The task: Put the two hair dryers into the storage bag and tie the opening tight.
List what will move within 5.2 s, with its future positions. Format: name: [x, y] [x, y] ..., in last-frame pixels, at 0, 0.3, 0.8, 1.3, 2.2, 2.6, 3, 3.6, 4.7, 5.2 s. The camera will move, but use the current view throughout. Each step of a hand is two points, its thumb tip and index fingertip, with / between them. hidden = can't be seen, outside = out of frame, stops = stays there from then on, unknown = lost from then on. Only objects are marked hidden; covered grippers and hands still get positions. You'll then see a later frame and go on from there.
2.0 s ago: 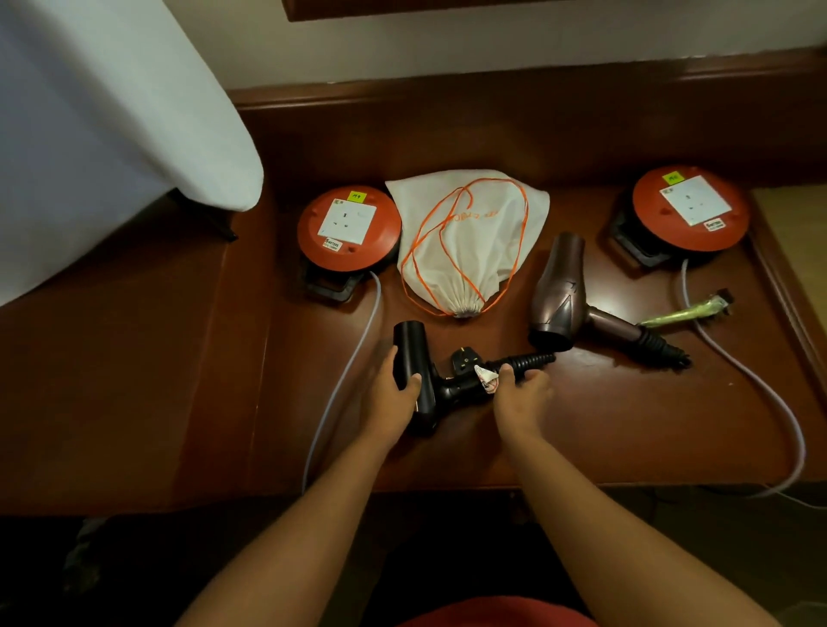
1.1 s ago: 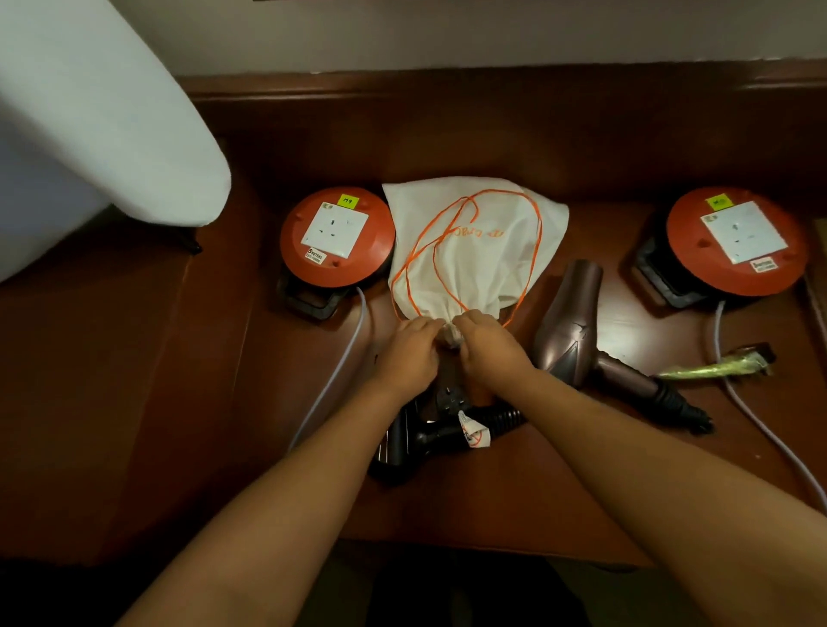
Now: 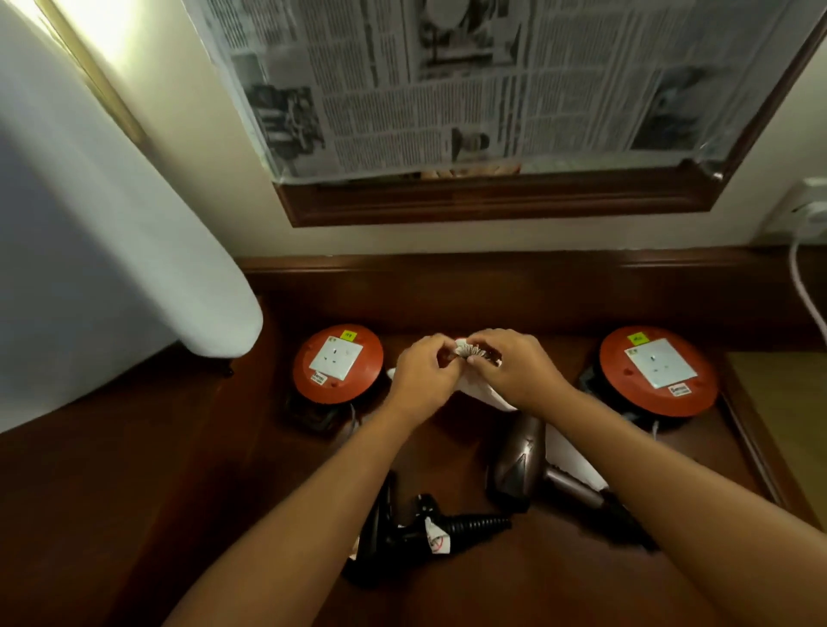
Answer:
white drawstring bag with orange cord: [476, 384] [482, 378] [487, 379] [477, 372] [469, 365] [458, 367] [472, 354] [469, 361] [469, 362] [473, 344]
left hand: [460, 358]/[458, 353] [473, 327]/[474, 324] [475, 311]/[469, 315] [450, 299]/[448, 303] [445, 316]/[432, 335] [412, 304]/[412, 332] [447, 304]/[436, 305] [412, 304]/[412, 305] [405, 287]/[412, 313] [415, 272]/[414, 296]
right hand: [470, 355]/[464, 339] [483, 327]/[478, 322] [495, 306]/[490, 305] [482, 293]/[478, 298] [480, 301]/[477, 299] [485, 299]/[485, 300] [485, 294]/[480, 291] [491, 294]/[484, 296] [511, 293]/[502, 292] [516, 269]/[513, 280]

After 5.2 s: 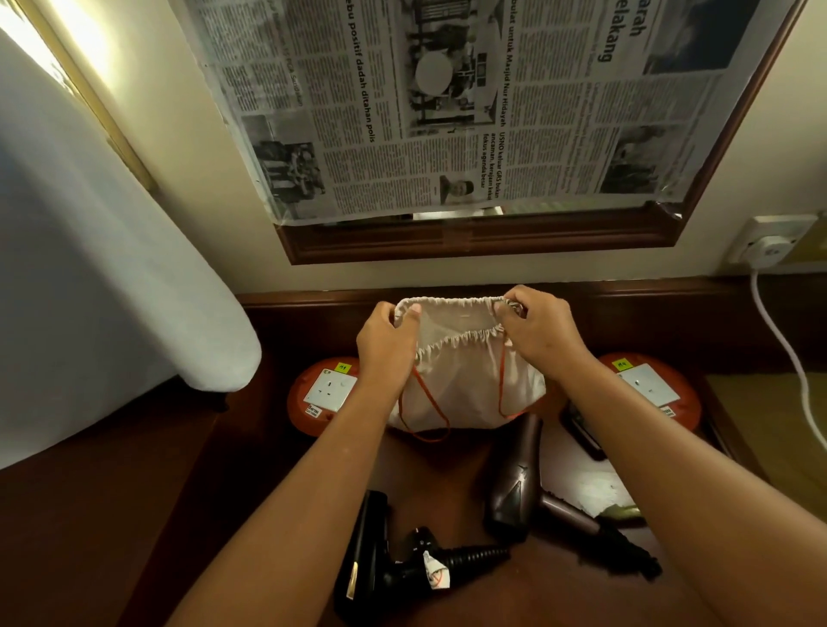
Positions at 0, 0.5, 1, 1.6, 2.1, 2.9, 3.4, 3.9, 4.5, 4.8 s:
white drawstring bag with orange cord: [465, 372] [456, 382] [474, 359] [477, 383] [470, 389] [506, 415] [458, 410] [439, 429] [453, 413] [439, 421]
left hand: [410, 305]/[409, 327] [386, 327]/[399, 339] [429, 320]/[425, 339] [429, 322]/[426, 342] [387, 339]/[399, 349] [516, 361]/[507, 361] [454, 352]/[447, 375] [421, 365]/[421, 382] [388, 356]/[385, 363] [339, 373]/[328, 381]
right hand: [503, 301]/[500, 311] [521, 315]/[518, 334] [529, 302]/[518, 320] [533, 310]/[545, 334] [562, 319]/[544, 327] [532, 340]/[517, 350] [543, 341]/[538, 348] [512, 358]/[504, 370] [524, 363]/[531, 383] [532, 366]/[553, 383]

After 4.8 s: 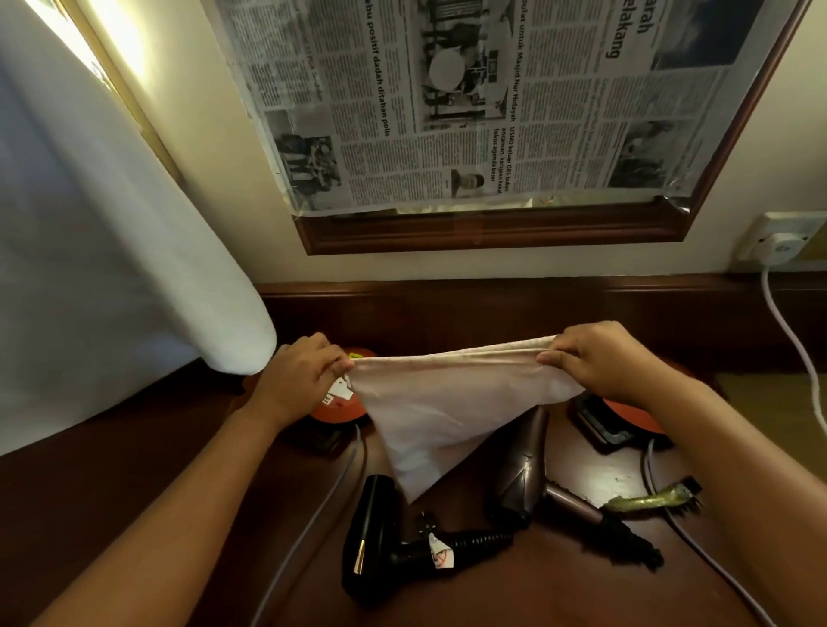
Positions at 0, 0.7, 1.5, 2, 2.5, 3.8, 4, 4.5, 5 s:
white drawstring bag with orange cord: [446, 403] [453, 413] [442, 397] [454, 374] [480, 344] [475, 414] [471, 434] stops
left hand: [351, 356]/[341, 364] [364, 404]/[365, 394] [303, 351]/[313, 350] [337, 306]/[349, 314] [347, 301]/[361, 311] [369, 469]/[382, 457] [370, 507]/[384, 494] [401, 518]/[407, 498] [528, 562]/[533, 555]
right hand: [536, 352]/[557, 369] [561, 373]/[546, 328] [562, 375]/[551, 386] [593, 307]/[590, 313] [626, 281]/[627, 286] [584, 462]/[573, 461] [574, 494]/[563, 491] [589, 505]/[573, 499] [669, 537]/[655, 531]

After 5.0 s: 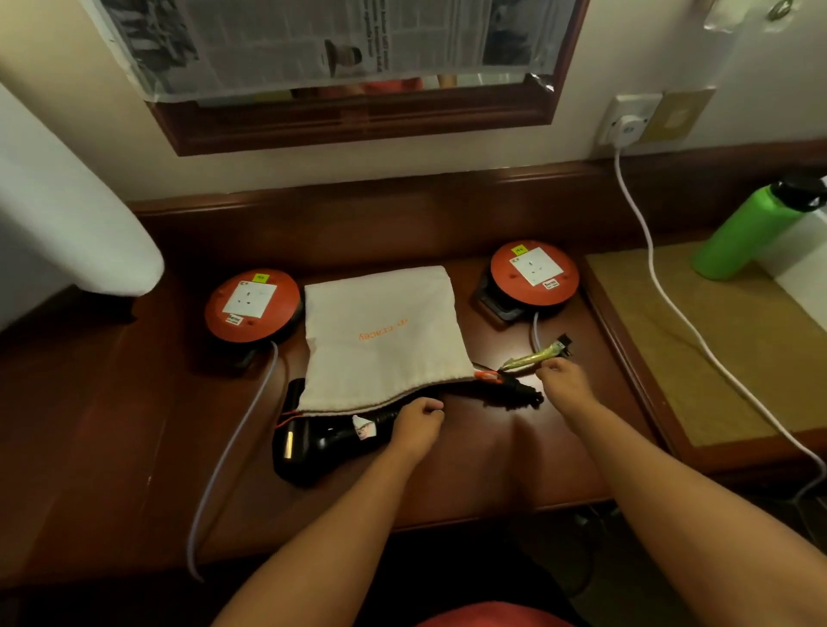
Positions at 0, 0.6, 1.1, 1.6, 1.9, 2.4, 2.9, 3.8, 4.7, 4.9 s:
metallic brown hair dryer: [491, 384] [480, 374] [470, 376] [479, 389] [487, 399] [505, 412] [516, 413] [478, 356] [422, 359] [414, 360]
left hand: [438, 415]/[442, 410] [454, 394]/[431, 399] [439, 402]/[401, 388] [476, 416]/[443, 407] [485, 424]/[447, 409] [502, 442]/[457, 417] [507, 436]/[468, 413] [449, 378]/[424, 347] [341, 405]/[346, 389] [346, 386]/[343, 395]
right hand: [543, 372]/[534, 371] [528, 342]/[542, 352] [500, 344]/[499, 318] [507, 420]/[527, 354] [516, 431]/[535, 367] [537, 452]/[548, 399] [554, 459]/[559, 437] [523, 405]/[526, 374] [466, 392]/[470, 365] [463, 389]/[462, 362]

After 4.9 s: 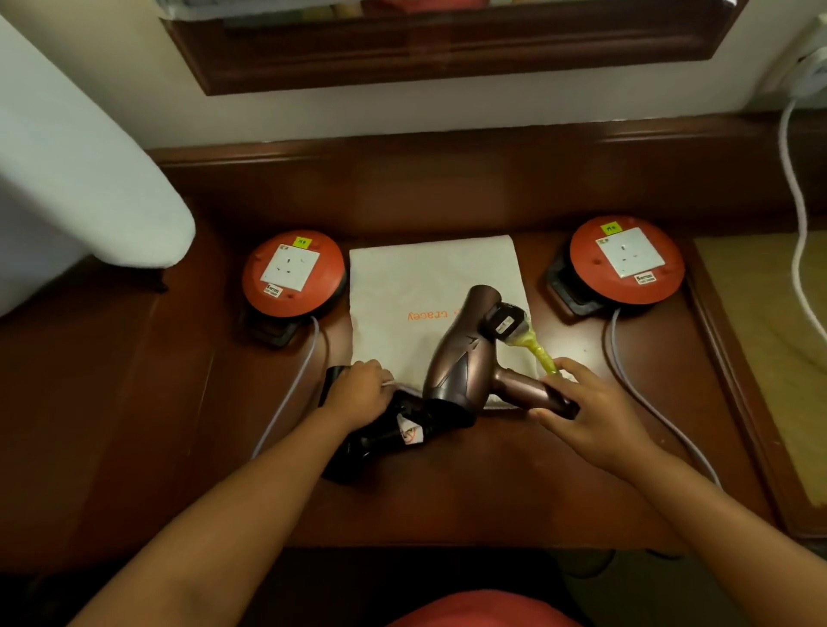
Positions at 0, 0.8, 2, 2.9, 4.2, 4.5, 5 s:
metallic brown hair dryer: [476, 368] [472, 401] [428, 408] [476, 343] [494, 364] [497, 376] hidden
left hand: [391, 382]/[388, 390] [406, 339]/[392, 361] [404, 321]/[408, 334] [411, 362]/[409, 365] [467, 415]/[451, 399] [457, 386]/[454, 367] [448, 396]/[452, 371]
right hand: [534, 414]/[534, 377] [538, 440]/[532, 371] [483, 434]/[476, 374] [470, 348]/[497, 338] [489, 371]/[505, 365] [504, 382]/[522, 353] [479, 376]/[484, 336]

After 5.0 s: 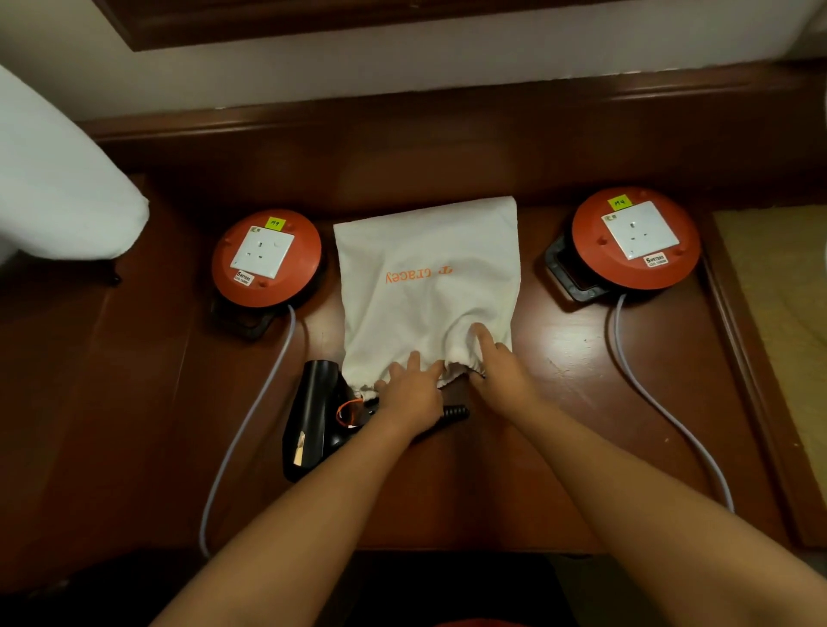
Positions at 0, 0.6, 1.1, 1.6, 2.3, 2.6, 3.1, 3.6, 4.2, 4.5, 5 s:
black hair dryer: [331, 427] [331, 427] [331, 427] [331, 427] [331, 427] [331, 464] [300, 473] [295, 478] [292, 499] stops
left hand: [434, 392]/[439, 365] [393, 348]/[383, 314] [370, 354]/[383, 325] [406, 352]/[405, 321] [380, 378]/[389, 345] [334, 399]/[320, 368] [320, 433]/[288, 413] [310, 444]/[288, 421] [309, 463]/[281, 436] stops
right hand: [468, 370]/[474, 327] [475, 333]/[494, 316] [460, 331]/[479, 331] [471, 343]/[492, 341] [494, 354]/[508, 349] [433, 405]/[442, 379] [377, 453]/[390, 433] [360, 434]/[369, 432] [374, 448]/[366, 444] [363, 477]/[364, 453] [356, 507]/[353, 428]

